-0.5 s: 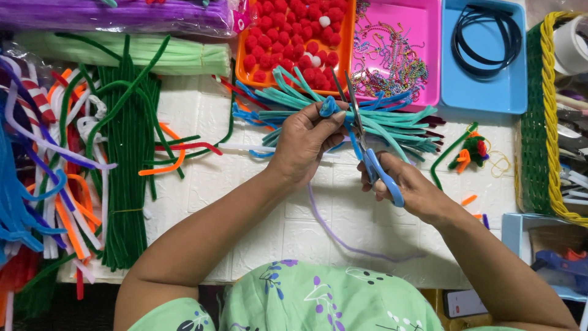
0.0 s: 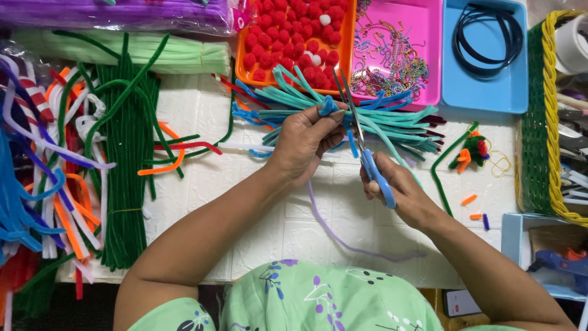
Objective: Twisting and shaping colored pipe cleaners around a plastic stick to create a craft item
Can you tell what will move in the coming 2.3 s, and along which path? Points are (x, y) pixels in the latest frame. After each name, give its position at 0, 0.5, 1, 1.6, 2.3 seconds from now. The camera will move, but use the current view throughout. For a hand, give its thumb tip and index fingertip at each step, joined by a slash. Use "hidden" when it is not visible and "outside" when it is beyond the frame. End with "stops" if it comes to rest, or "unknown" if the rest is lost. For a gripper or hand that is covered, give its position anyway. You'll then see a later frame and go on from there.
blue-handled scissors: (362, 147) (361, 147) (358, 140) (367, 133) (384, 141)
blue pipe cleaner flower on a stick: (331, 109) (330, 108) (325, 105) (321, 101) (304, 71)
left hand: (344, 114)/(347, 104) (345, 113)/(348, 104) (341, 109)/(343, 101) (337, 107)/(338, 100) (314, 83)/(306, 79)
right hand: (366, 182)/(359, 176) (368, 182)/(356, 176) (367, 178)/(355, 174) (393, 165)/(359, 168) (391, 184)/(408, 168)

